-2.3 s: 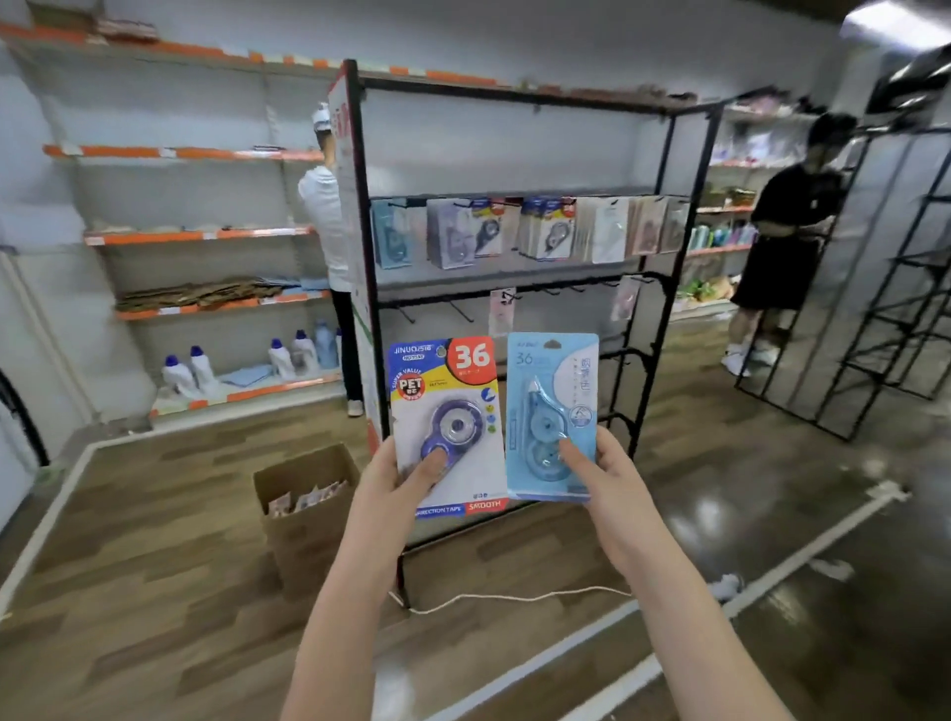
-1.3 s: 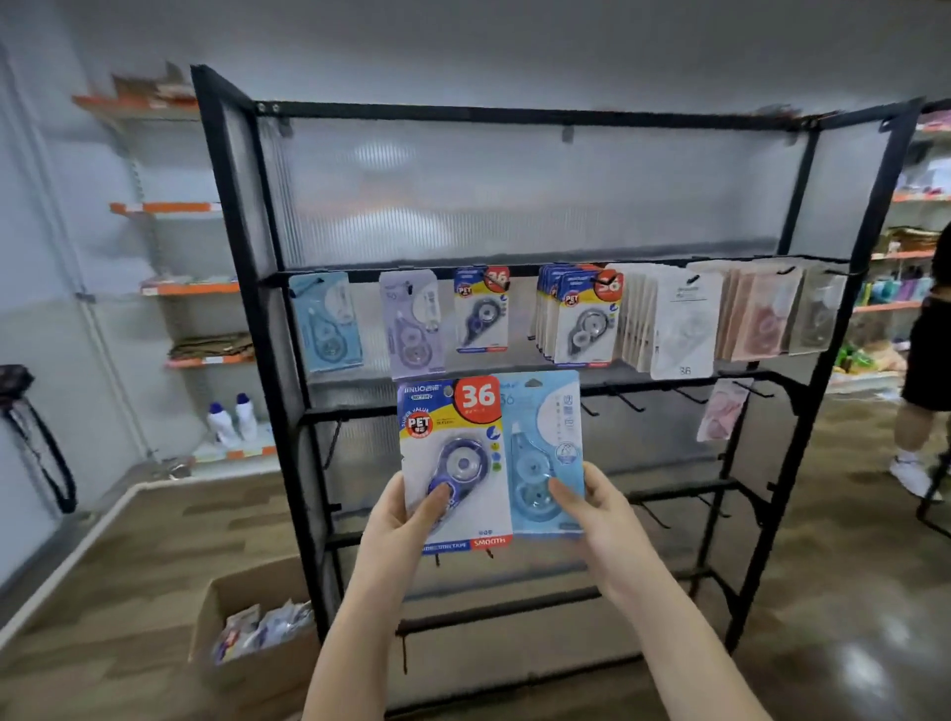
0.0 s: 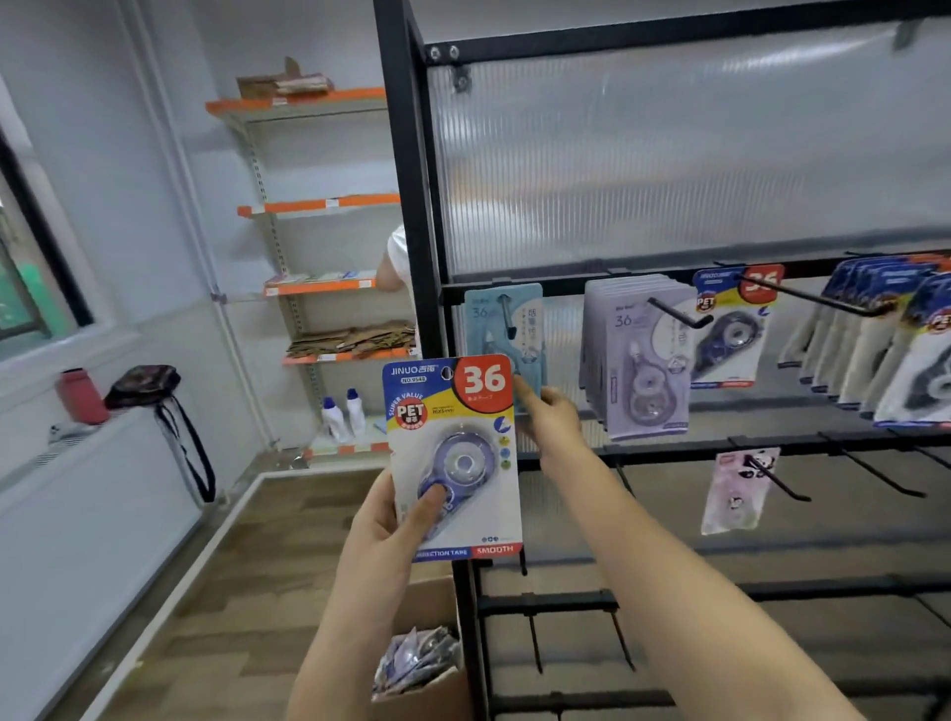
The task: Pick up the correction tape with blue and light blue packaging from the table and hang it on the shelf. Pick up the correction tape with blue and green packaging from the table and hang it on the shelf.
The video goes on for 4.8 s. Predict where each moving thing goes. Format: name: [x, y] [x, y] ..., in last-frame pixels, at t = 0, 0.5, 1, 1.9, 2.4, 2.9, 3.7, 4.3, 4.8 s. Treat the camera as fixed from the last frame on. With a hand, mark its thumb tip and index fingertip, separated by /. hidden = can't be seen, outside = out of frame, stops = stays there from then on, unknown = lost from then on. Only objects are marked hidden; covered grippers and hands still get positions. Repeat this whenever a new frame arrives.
blue JINUO 36 correction tape pack: [453, 458] [608, 495] outside outside [795, 345] [748, 331] [796, 373] hidden hidden
left hand: [445, 496]/[440, 462] [581, 524]/[569, 488] [870, 456]/[846, 424] [893, 413]/[857, 401] [748, 373]/[738, 381] [721, 363]/[700, 386] outside unknown
right hand: [507, 377]/[510, 388] [583, 485]/[588, 493] [822, 512]/[799, 493] [793, 455]/[774, 451] [769, 468]/[749, 449] [797, 491]/[775, 469] outside unknown

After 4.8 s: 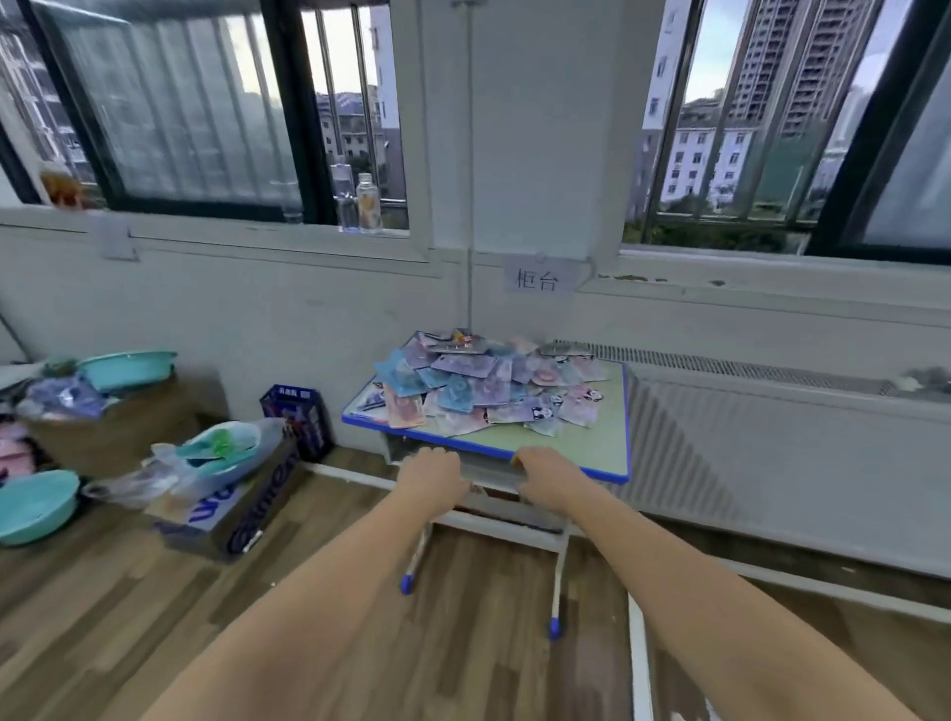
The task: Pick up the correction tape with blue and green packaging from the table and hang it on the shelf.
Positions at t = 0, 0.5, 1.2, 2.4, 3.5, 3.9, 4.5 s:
blue JINUO 36 correction tape pack: hidden [449, 336] [449, 336] [440, 309] [467, 294] [472, 291] [481, 300]
olive green correction tape pack: [453, 345] [453, 345] [453, 345] [456, 331] [488, 296] [481, 306] [492, 316]
left hand: [468, 477]/[450, 466] [455, 382]/[443, 384] [438, 329]/[430, 334] [448, 305]/[437, 315] [475, 311]/[475, 304] [467, 303]/[468, 297] [467, 306]/[479, 306]
right hand: [521, 479]/[515, 464] [501, 380]/[500, 375] [464, 338]/[471, 339] [455, 332]/[462, 324] [493, 290]/[508, 292] [493, 281]/[498, 285] [502, 320]/[505, 320]

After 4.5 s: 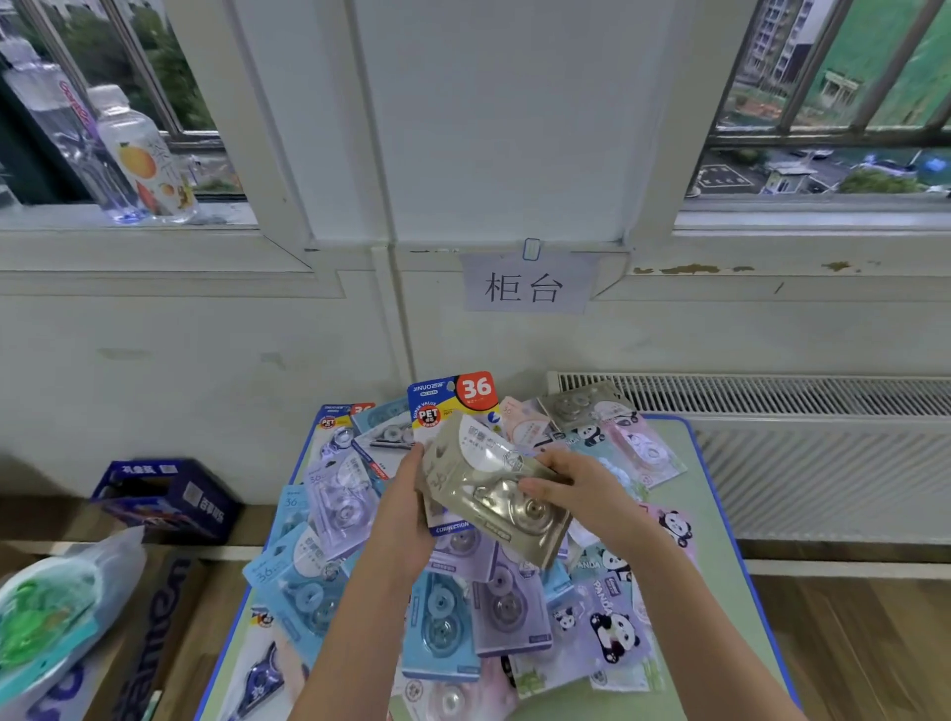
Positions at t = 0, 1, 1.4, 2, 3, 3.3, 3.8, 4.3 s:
blue JINUO 36 correction tape pack: [455, 431] outside hidden hidden hidden hidden hidden hidden
olive green correction tape pack: [495, 489] outside hidden hidden hidden hidden hidden hidden
left hand: [424, 444]/[450, 441] [950, 637]/outside unknown

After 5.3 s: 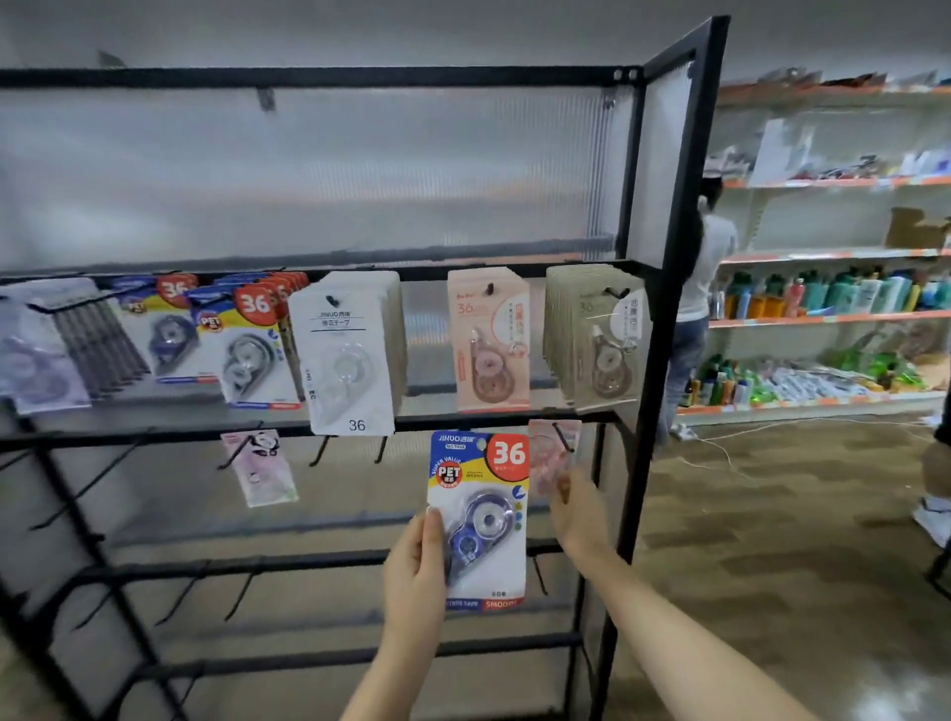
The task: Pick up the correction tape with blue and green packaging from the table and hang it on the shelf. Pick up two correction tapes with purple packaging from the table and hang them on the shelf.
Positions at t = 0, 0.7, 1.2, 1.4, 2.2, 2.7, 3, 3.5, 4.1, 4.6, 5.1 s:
blue JINUO 36 correction tape pack: [477, 520] [182, 502] [85, 369] [109, 380] [192, 334] [173, 335] [173, 335] hidden hidden hidden hidden
left hand: [434, 510]/[454, 540] [102, 508]/[127, 540] outside/[15, 401] [36, 382]/[39, 408] [139, 356]/[154, 373] outside outside unknown
right hand: [554, 487]/[553, 487] [270, 537]/[258, 518] [182, 451]/[181, 446] [181, 460]/[181, 449] [206, 459]/[206, 446] [73, 558]/[71, 546] outside unknown

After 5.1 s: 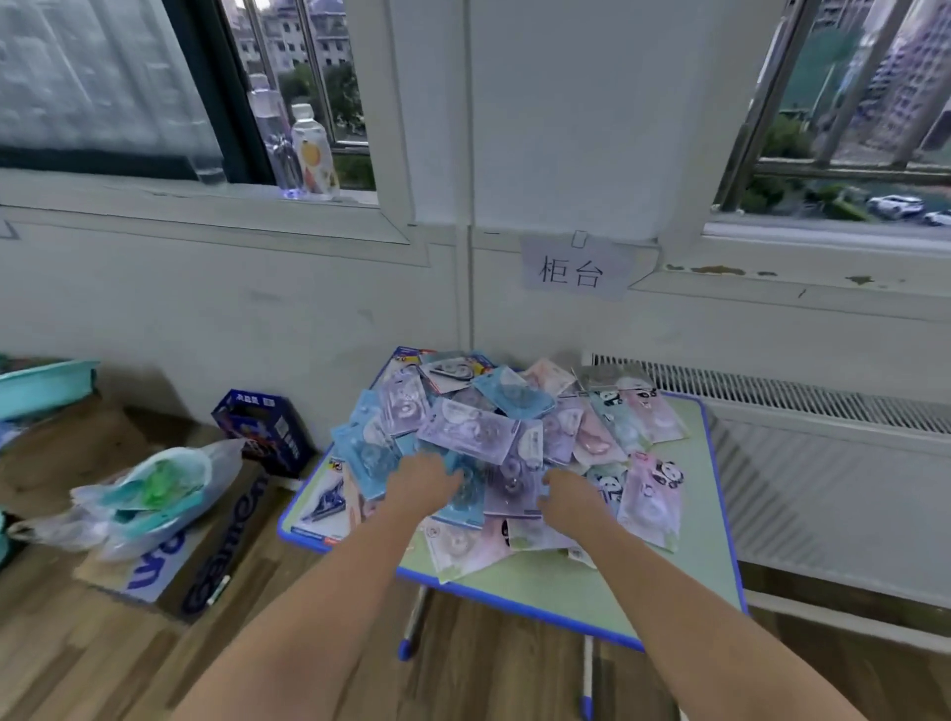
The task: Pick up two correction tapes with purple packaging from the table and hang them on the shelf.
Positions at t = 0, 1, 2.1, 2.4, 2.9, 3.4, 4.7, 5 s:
purple correction tape pack: [468, 430] [472, 423] [502, 349] [479, 315] [621, 293] outside hidden hidden
purple correction tape pack: [516, 473] [522, 477] [580, 380] [552, 331] [697, 314] hidden hidden hidden
left hand: [460, 470]/[433, 473] [472, 424]/[410, 413] [489, 347]/[491, 349] [467, 299]/[473, 303] [614, 271]/[608, 292] unknown
right hand: [546, 493]/[549, 484] [513, 478]/[530, 476] [575, 393]/[578, 378] [548, 355]/[551, 336] [666, 342]/[689, 344] unknown

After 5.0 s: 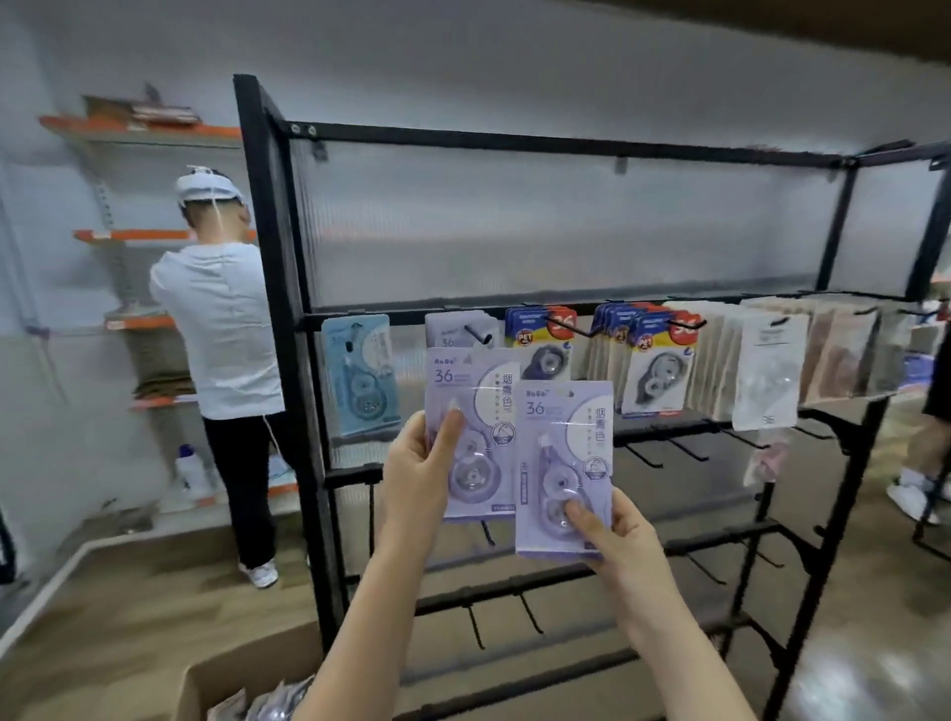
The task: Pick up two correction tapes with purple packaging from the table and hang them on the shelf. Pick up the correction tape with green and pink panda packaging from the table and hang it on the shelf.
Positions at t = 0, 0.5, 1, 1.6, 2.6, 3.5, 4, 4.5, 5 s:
purple correction tape pack: [473, 433] [484, 394] [465, 346] hidden hidden hidden hidden hidden hidden
purple correction tape pack: [565, 468] [553, 437] [503, 419] [477, 386] [468, 384] hidden hidden hidden hidden
left hand: [464, 405]/[468, 423] [476, 386]/[479, 395] [457, 402]/[456, 408] [446, 494]/[446, 485] [223, 639]/[196, 627] unknown
right hand: [562, 509]/[560, 479] [558, 469]/[551, 447] [508, 450]/[508, 429] [481, 417]/[481, 417] [286, 605]/[262, 595] unknown

